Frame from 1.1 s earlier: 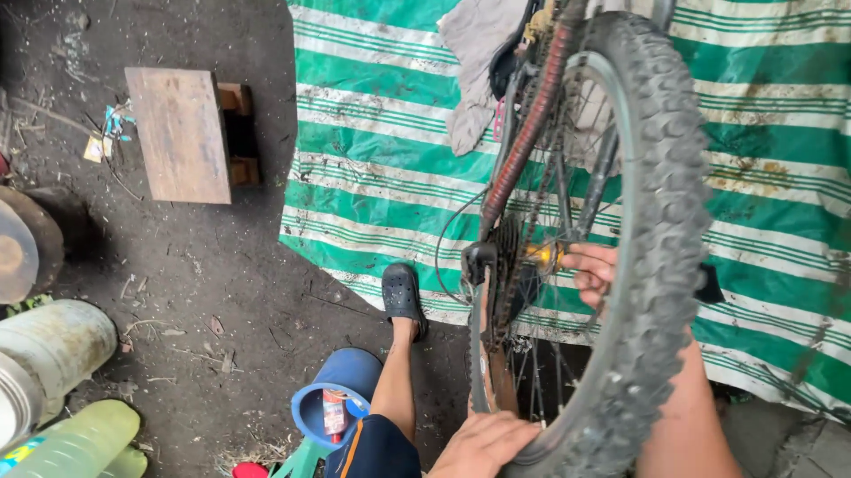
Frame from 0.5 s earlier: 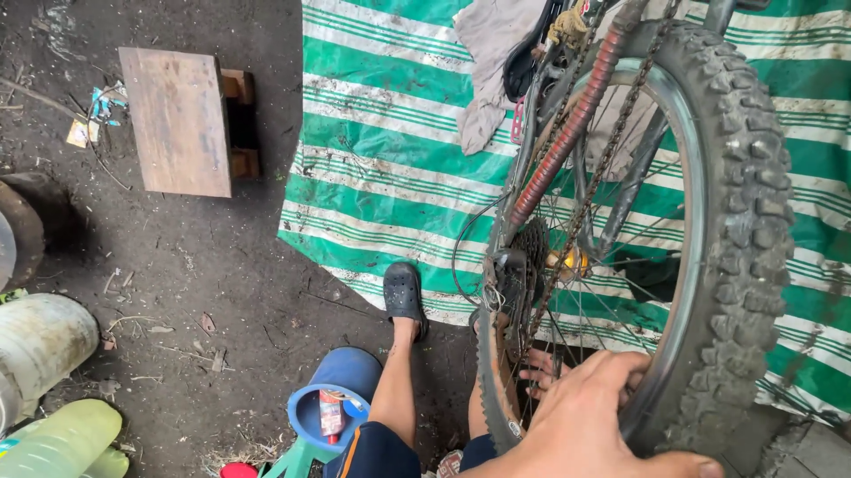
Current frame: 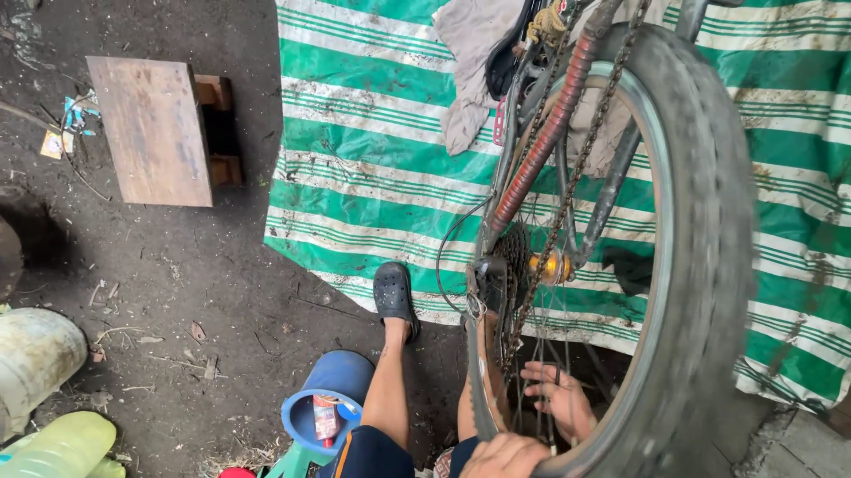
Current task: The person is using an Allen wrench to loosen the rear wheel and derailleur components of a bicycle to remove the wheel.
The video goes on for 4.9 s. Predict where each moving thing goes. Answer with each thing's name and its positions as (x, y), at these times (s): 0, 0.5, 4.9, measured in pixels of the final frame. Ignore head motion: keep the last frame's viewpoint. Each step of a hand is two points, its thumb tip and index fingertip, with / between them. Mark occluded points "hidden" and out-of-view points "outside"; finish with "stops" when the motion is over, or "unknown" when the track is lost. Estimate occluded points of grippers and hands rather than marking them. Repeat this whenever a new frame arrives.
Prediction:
left hand: (568, 474)/(554, 456) (471, 460)/(489, 418) unknown
right hand: (537, 391)/(526, 367) (541, 380)/(533, 373) (545, 200)/(553, 217)

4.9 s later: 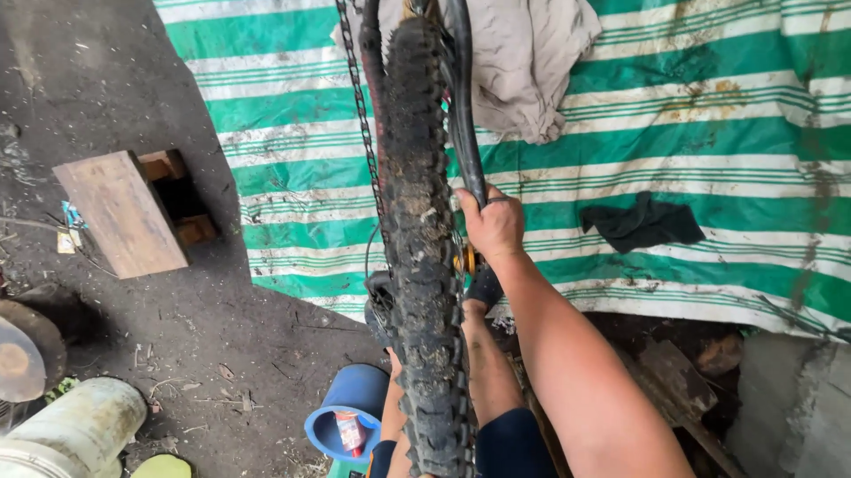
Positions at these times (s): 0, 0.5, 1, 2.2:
rear bicycle wheel with knobby tire: hidden hidden (414, 257) (503, 298)
right hand: (458, 193)/(478, 206) (457, 193)/(477, 208) (456, 194)/(473, 199) (212, 275)/(221, 259)

